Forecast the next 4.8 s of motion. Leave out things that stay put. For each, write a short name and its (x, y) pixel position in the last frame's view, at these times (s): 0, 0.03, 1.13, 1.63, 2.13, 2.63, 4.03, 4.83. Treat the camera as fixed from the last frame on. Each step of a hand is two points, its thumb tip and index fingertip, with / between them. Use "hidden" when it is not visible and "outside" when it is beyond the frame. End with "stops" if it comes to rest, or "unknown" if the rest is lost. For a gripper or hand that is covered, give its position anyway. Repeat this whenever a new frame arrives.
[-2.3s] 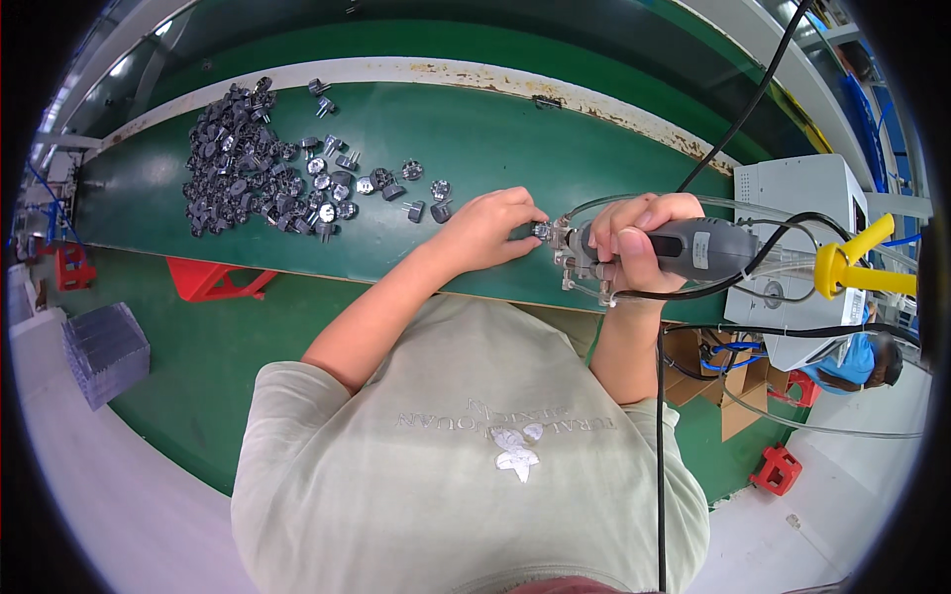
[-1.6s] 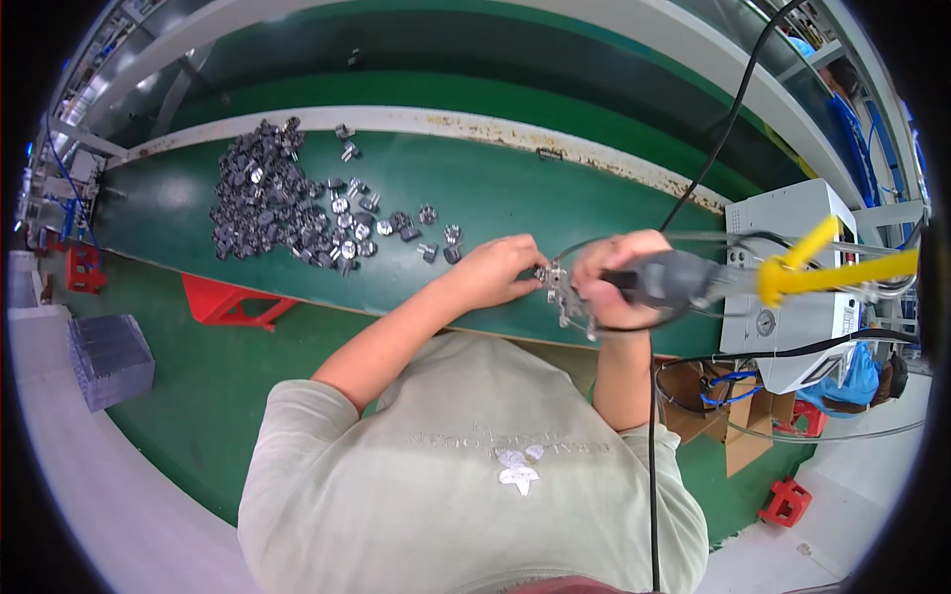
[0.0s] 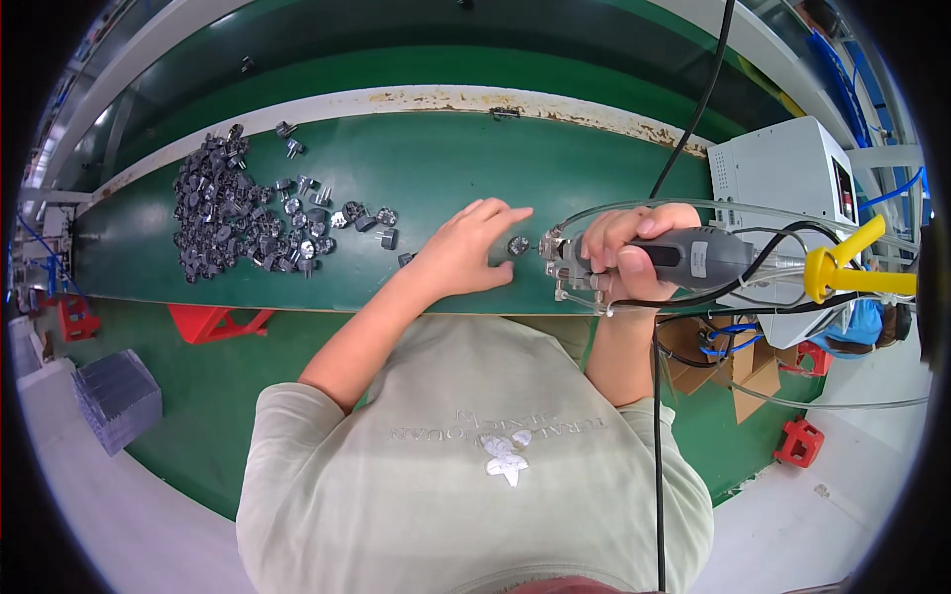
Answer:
grey electric screwdriver: (681, 257) (679, 256) (653, 244) (706, 271) (659, 256) (623, 246) (679, 251) (692, 261)
small black plug insert: (517, 245) (517, 245) (517, 246) (515, 246) (511, 249) (508, 251) (331, 55) (331, 55)
small black plug insert: (406, 260) (406, 260) (406, 260) (406, 260) (406, 260) (406, 260) (481, 243) hidden
left hand: (514, 259)/(529, 223) (514, 258)/(530, 219) (512, 259)/(514, 239) (513, 254)/(515, 235) (510, 255)/(516, 235) (514, 255)/(518, 237) (476, 251)/(473, 237) (513, 243)/(520, 228)
right hand: (610, 252)/(650, 223) (609, 251)/(650, 223) (568, 230)/(606, 214) (627, 261)/(669, 231) (585, 245)/(625, 225) (530, 243)/(565, 220) (614, 249)/(647, 222) (631, 260)/(667, 228)

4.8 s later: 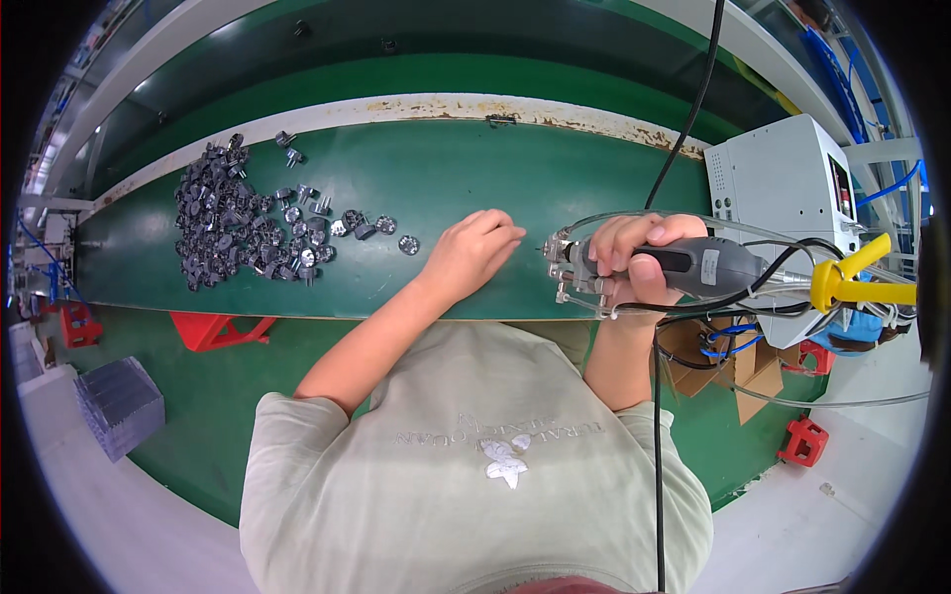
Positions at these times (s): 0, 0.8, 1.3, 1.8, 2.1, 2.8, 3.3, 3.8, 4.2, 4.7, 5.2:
grey electric screwdriver: (687, 264) (671, 258) (671, 262) (666, 256) (661, 255) (661, 255) (623, 225) (677, 260) (680, 260) (700, 258) (667, 263)
right hand: (626, 264)/(661, 232) (610, 257)/(641, 226) (606, 258)/(642, 229) (603, 253)/(636, 223) (591, 251)/(630, 223) (593, 253)/(629, 223) (537, 228)/(572, 209) (601, 245)/(647, 229) (617, 240)/(649, 221) (639, 240)/(676, 219) (602, 252)/(634, 228)

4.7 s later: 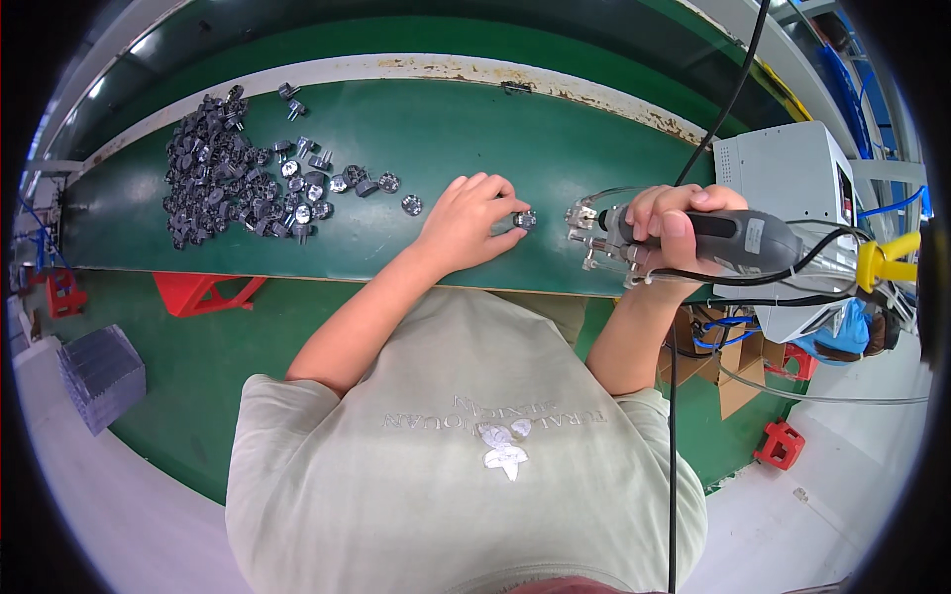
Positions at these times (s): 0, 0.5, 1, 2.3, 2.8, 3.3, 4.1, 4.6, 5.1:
grey electric screwdriver: (722, 238) (691, 238) (671, 237) (709, 243) (704, 242) (680, 229) (640, 229) (681, 244) (666, 242)
small black plug insert: (525, 218) (524, 218) (515, 216) outside stops
small black plug insert: (412, 205) (412, 205) (412, 205) hidden (521, 226) stops
left hand: (517, 232)/(524, 212) (518, 232)/(522, 212) (516, 233)/(523, 213) (409, 220)/(432, 198) (523, 241)/(539, 206) (517, 240)/(522, 219) stops
right hand: (663, 213)/(701, 197) (627, 221)/(660, 200) (598, 219)/(634, 203) (637, 234)/(680, 207) (635, 230)/(677, 207) (606, 218)/(650, 195) (559, 231)/(592, 207) (599, 233)/(644, 213) (584, 231)/(626, 210)

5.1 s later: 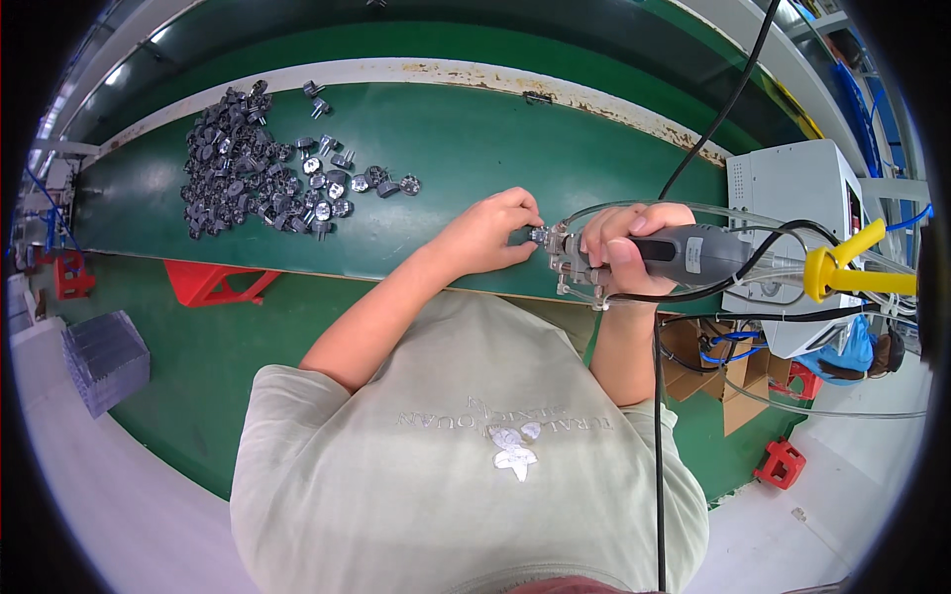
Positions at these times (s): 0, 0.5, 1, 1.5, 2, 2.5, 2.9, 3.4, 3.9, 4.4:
grey electric screwdriver: (679, 254) (647, 239) (703, 242) (717, 246) (705, 252) (695, 244) (659, 235) (704, 256) (682, 249) (679, 250)
small black plug insert: (538, 235) (540, 242) (498, 53) (308, 20) stops
small black plug insert: (410, 184) (410, 184) (418, 186) (426, 187) (544, 234) stops
left hand: (531, 247)/(537, 226) (531, 249)/(538, 231) (500, 74)/(499, 52) (421, 208)/(434, 184) (531, 252)/(540, 224) (530, 248)/(534, 229) (531, 249)/(534, 230) (532, 244)/(540, 225) stops
right hand: (601, 240)/(642, 221) (556, 235)/(593, 215) (628, 233)/(669, 210) (655, 237)/(689, 214) (630, 238)/(676, 217) (628, 226)/(663, 210) (571, 217)/(610, 200) (625, 238)/(673, 216) (605, 233)/(648, 214) (601, 234)/(645, 216)

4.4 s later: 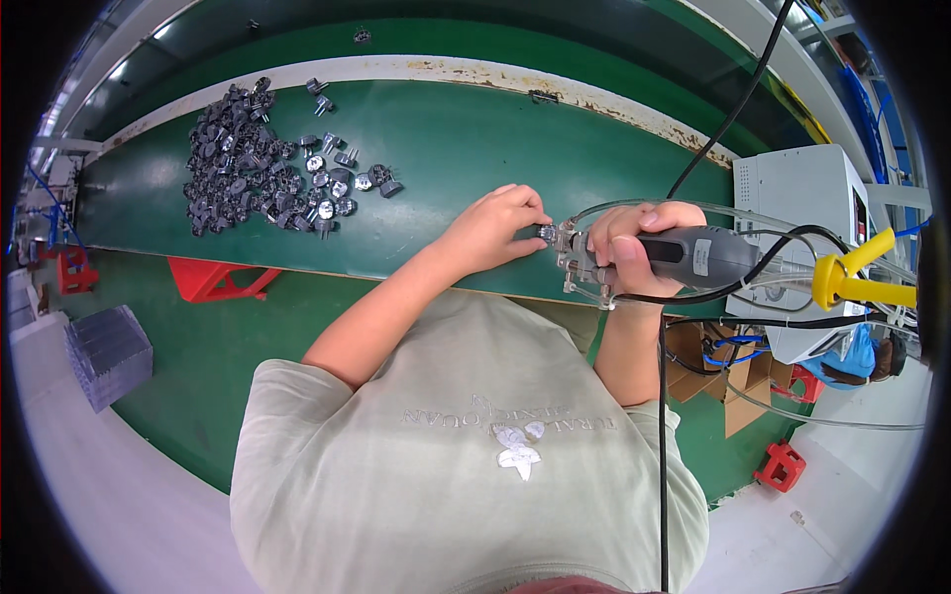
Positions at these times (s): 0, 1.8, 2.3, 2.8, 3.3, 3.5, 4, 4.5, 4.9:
grey electric screwdriver: (684, 255) (718, 253) (714, 253) (712, 257) (701, 246) (698, 247) (657, 218) (708, 257) (692, 250)
small black plug insert: (547, 233) (493, 2) stops
small black plug insert: (379, 175) hidden (542, 218) (556, 220) (553, 226) (553, 226) (552, 232) stops
small black plug insert: (391, 189) hidden (515, 227) hidden hidden hidden hidden hidden hidden
left hand: (537, 244)/(546, 223) (420, 205)/(432, 184) (532, 236)/(533, 217) (539, 241)/(563, 204) (539, 244)/(545, 223) stops
right hand: (606, 238)/(651, 220) (655, 231)/(699, 212) (647, 231)/(692, 214) (650, 232)/(687, 215) (636, 222)/(672, 209) (627, 225)/(672, 212) (571, 211)/(604, 195) (631, 236)/(675, 221) (616, 232)/(658, 218)

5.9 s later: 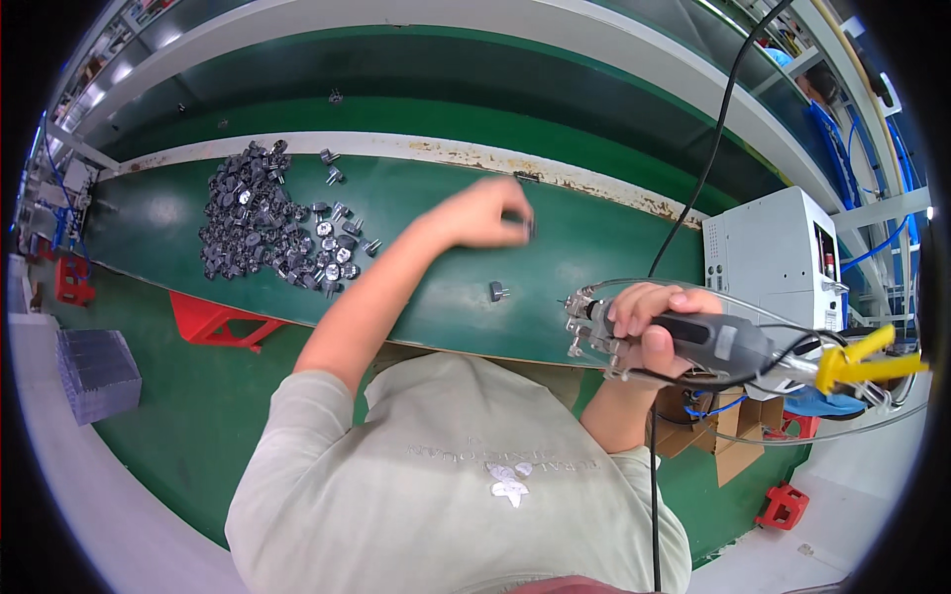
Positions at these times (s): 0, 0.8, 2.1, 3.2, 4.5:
grey electric screwdriver: (703, 339) (667, 303) (647, 290) (649, 289) (674, 309)
small black plug insert: (528, 229) (499, 110) stops
small black plug insert: (498, 291) (527, 276) (523, 297) stops
left hand: (520, 232)/(523, 218) (519, 297)/(522, 283) (514, 308)/(521, 290) stops
right hand: (634, 329)/(678, 293) (603, 294)/(636, 272) (581, 283)/(618, 266) (582, 282)/(617, 264) (605, 303)/(644, 274)

